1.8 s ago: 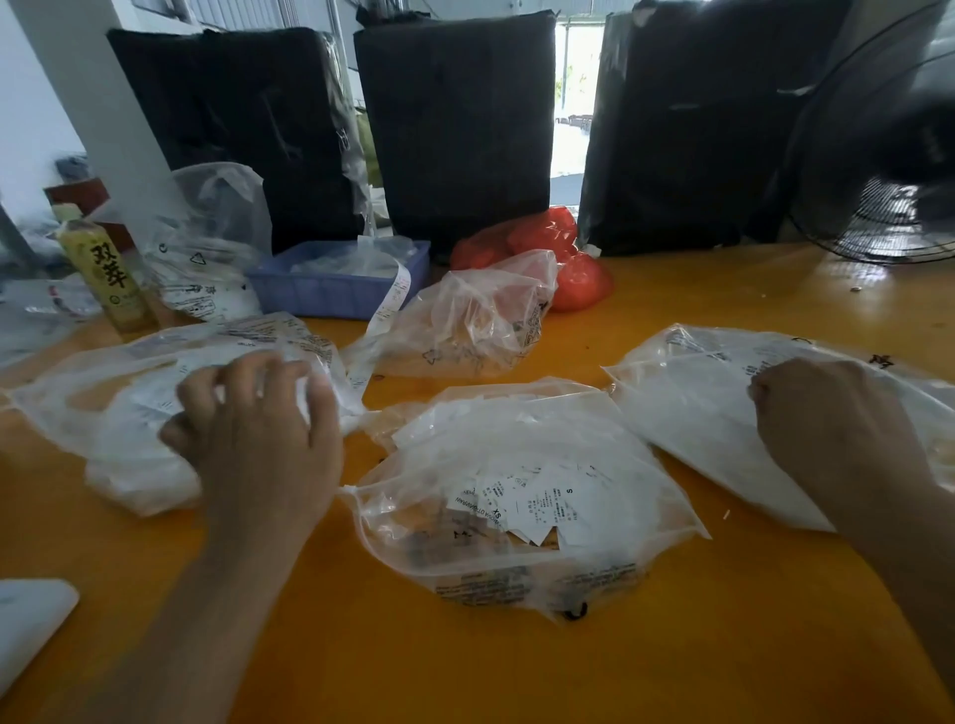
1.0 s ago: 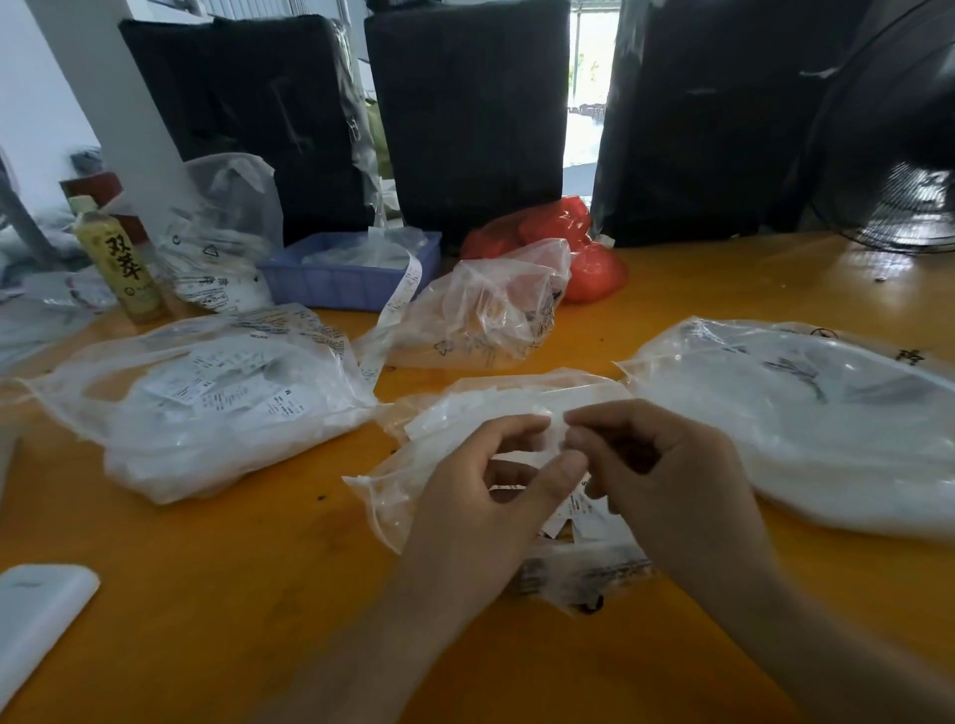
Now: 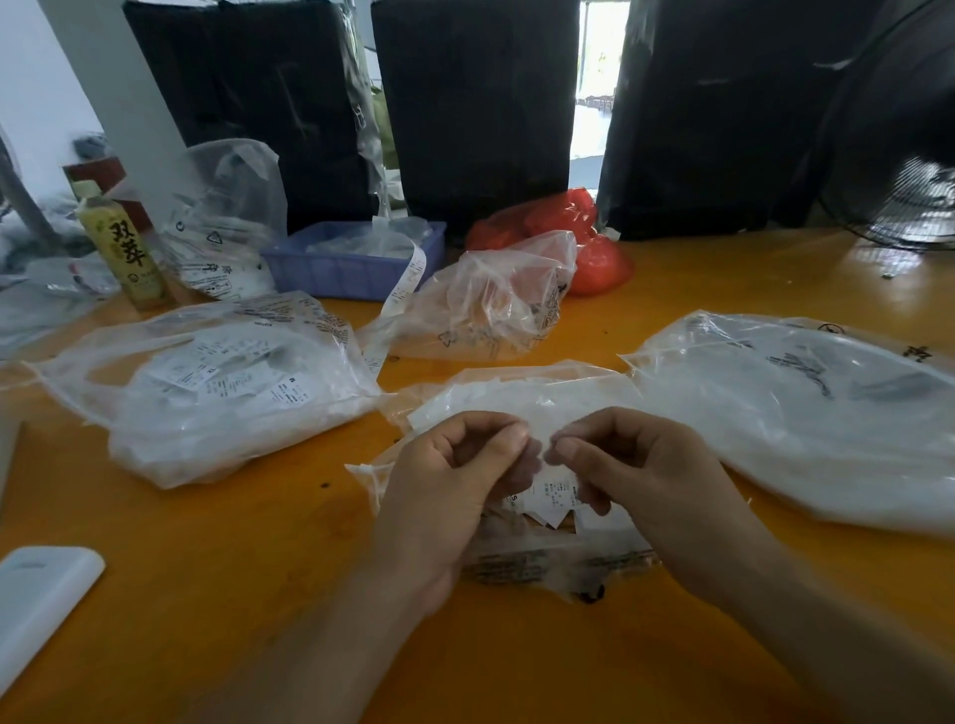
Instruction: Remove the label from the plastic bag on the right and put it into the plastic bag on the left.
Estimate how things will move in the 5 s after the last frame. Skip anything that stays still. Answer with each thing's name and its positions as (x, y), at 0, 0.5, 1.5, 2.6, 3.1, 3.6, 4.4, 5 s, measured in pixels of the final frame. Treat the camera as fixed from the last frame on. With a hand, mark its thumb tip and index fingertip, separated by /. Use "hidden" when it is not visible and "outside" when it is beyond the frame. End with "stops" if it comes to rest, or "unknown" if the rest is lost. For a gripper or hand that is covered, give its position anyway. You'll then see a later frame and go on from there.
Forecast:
white printed label: hidden hidden hidden (582, 418) (578, 426) (569, 450) (517, 475) (403, 375)
small clear plastic sleeve: (539, 454) (533, 455) (490, 463) (533, 472) (537, 471) (538, 481) (517, 475) (396, 376)
left hand: (521, 429)/(526, 422) (525, 427)/(524, 429) (502, 418)/(513, 417) (553, 454)/(562, 440) (548, 458)/(556, 432) (548, 457)/(558, 443) (530, 440)/(541, 428) (396, 383)/(388, 347)
right hand: (566, 447)/(553, 442) (573, 440)/(562, 447) (547, 493)/(534, 446) (583, 426)/(586, 415) (585, 430)/(581, 420) (576, 440)/(569, 409) (550, 465)/(546, 446) (584, 435)/(583, 423)

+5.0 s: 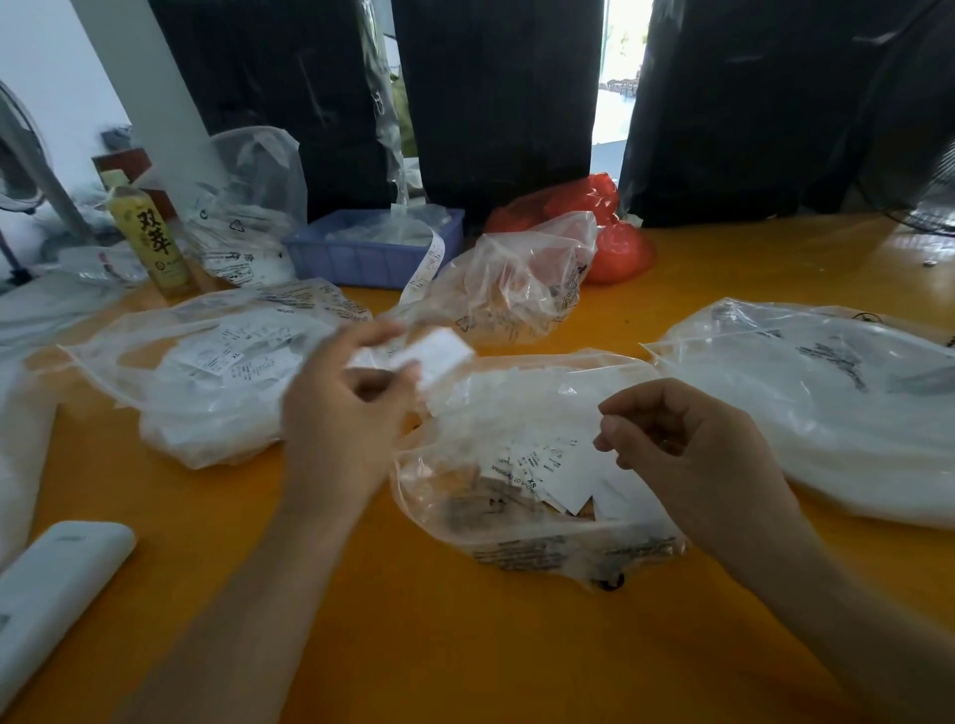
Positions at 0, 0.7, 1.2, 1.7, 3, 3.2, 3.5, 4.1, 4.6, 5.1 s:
white printed label: (425, 358) hidden hidden (228, 368) stops
white printed label: hidden hidden hidden hidden hidden hidden (599, 422) (617, 393) (609, 406) (593, 429)
small clear plastic sleeve: (418, 360) hidden hidden (228, 368) stops
small clear plastic sleeve: hidden hidden hidden hidden (509, 426) (515, 435) (519, 446) (526, 452) (536, 451) (540, 453)
right hand: (606, 423)/(605, 410) (607, 424)/(602, 427) (855, 416)/(832, 431) (867, 345)/(855, 377) (564, 479)/(563, 434) (555, 490)/(551, 459) (637, 387)/(631, 396) (631, 395)/(625, 396) (618, 407)/(617, 406) (604, 426)/(605, 424)

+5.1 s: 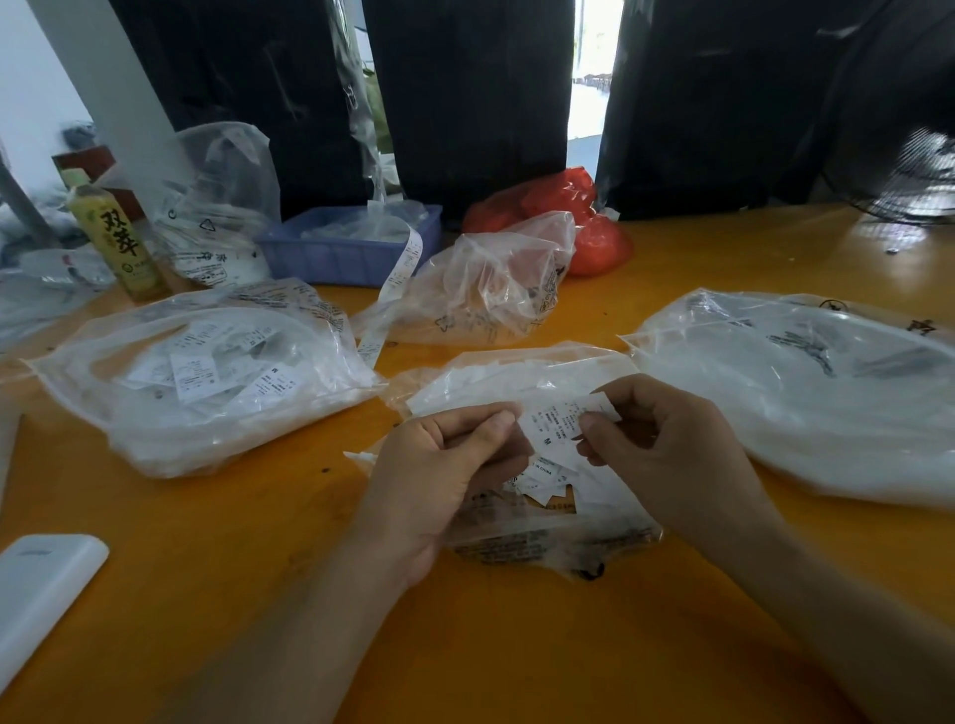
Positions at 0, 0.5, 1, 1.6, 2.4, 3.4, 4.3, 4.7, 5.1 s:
white printed label: (567, 421) (528, 447) (425, 357) (317, 363) (198, 370) stops
small clear plastic sleeve: (515, 446) (522, 453) (419, 359) (314, 364) (198, 370) stops
small clear plastic sleeve: hidden hidden hidden hidden hidden (540, 431) (544, 449) (536, 457) (493, 433)
left hand: (510, 419)/(520, 403) (522, 426)/(529, 409) (406, 371)/(413, 333) (264, 359)/(237, 356) (488, 394)/(513, 417) (520, 420)/(539, 409) (534, 428)/(542, 421) (525, 433)/(530, 430) (492, 391)/(500, 404)
right hand: (581, 418)/(582, 416) (554, 435)/(549, 424) (579, 413)/(577, 401) (621, 379)/(610, 379) (805, 349)/(788, 331) (565, 419)/(556, 416) (553, 440)/(548, 433) (555, 434)/(549, 437) (557, 427)/(553, 436)

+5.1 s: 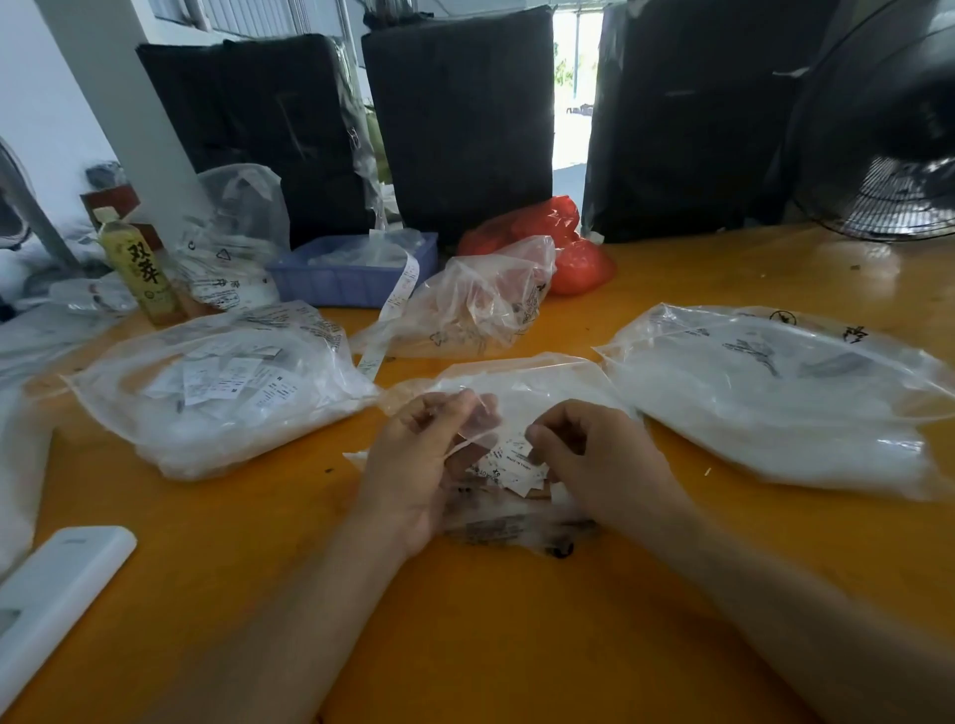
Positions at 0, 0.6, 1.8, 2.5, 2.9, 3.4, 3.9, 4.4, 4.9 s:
white printed label: hidden hidden (570, 374) (539, 411) (523, 427) (514, 427) (349, 360) (280, 371) (200, 384)
small clear plastic sleeve: (475, 428) (478, 441) (495, 443) (501, 440) (507, 444) (508, 434) (346, 362) (278, 372) (200, 384)
left hand: (474, 393)/(480, 403) (489, 422)/(490, 416) (500, 426)/(512, 413) (499, 427)/(512, 419) (508, 432)/(516, 418) (501, 433)/(501, 400) (320, 372)/(326, 345) (240, 376)/(198, 385) (441, 382)/(450, 396)
right hand: (532, 425)/(530, 433) (538, 434)/(535, 435) (580, 372)/(580, 370) (549, 409)/(547, 407) (552, 407)/(553, 382) (544, 424)/(543, 409) (542, 406)/(557, 374) (613, 361)/(611, 360) (785, 385)/(759, 403)

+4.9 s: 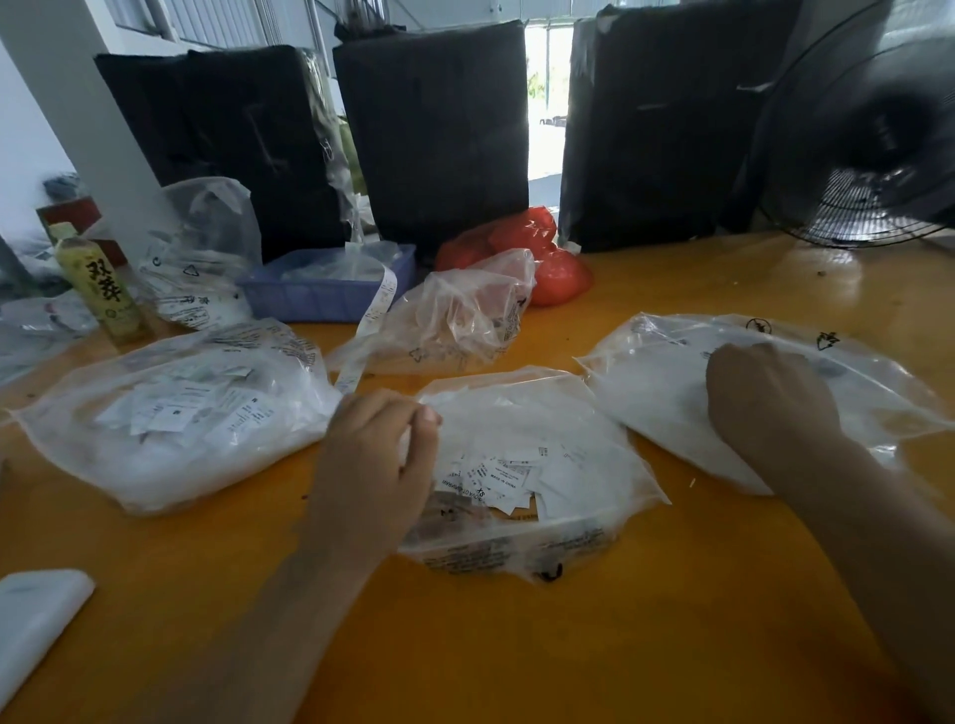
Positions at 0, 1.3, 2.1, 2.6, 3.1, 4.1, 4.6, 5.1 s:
white printed label: hidden hidden hidden hidden hidden (526, 425) (533, 416) (531, 397)
small clear plastic sleeve: hidden (506, 458) (455, 450) (466, 456) (465, 458) (477, 462) (482, 466) (483, 466)
left hand: (421, 403)/(431, 415) (503, 455)/(488, 414) (481, 439)/(475, 426) (483, 450)/(477, 437) (495, 449)/(481, 435) (473, 430)/(491, 432) (495, 444)/(491, 433) (490, 444)/(495, 437)
right hand: (763, 394)/(739, 412) (519, 442)/(518, 438) (519, 459)/(518, 444) (531, 456)/(530, 417) (522, 446)/(519, 424) (542, 409)/(552, 399) (549, 421)/(542, 380) (544, 407)/(544, 362)

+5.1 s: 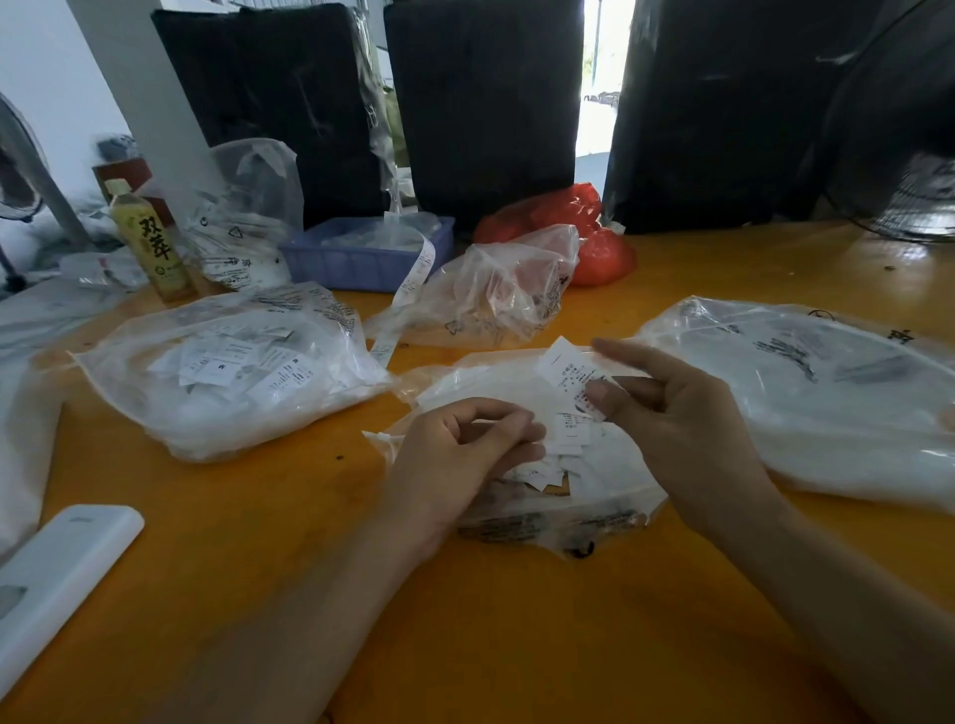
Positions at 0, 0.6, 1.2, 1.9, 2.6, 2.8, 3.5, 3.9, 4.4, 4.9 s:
white printed label: (575, 375) (571, 397) (571, 402) (555, 411) (555, 416) (552, 424) (537, 446) (526, 457) (525, 393) hidden
small clear plastic sleeve: (521, 440) (532, 448) (532, 446) (531, 445) (532, 446) (531, 449) (530, 455) (525, 459) (522, 395) hidden
left hand: (531, 418)/(534, 412) (549, 439)/(551, 428) (547, 441)/(549, 431) (548, 442)/(550, 434) (549, 444)/(549, 425) (536, 445)/(538, 416) (540, 433)/(531, 418) (532, 418)/(528, 410) (485, 404)/(483, 370) (243, 364)/(249, 371)
right hand: (588, 385)/(591, 339) (576, 400)/(594, 392) (569, 404)/(586, 398) (563, 411)/(580, 406) (563, 413)/(583, 408) (563, 419)/(580, 410) (561, 420)/(552, 406) (545, 437)/(557, 423) (582, 390)/(580, 388) (588, 392)/(576, 400)

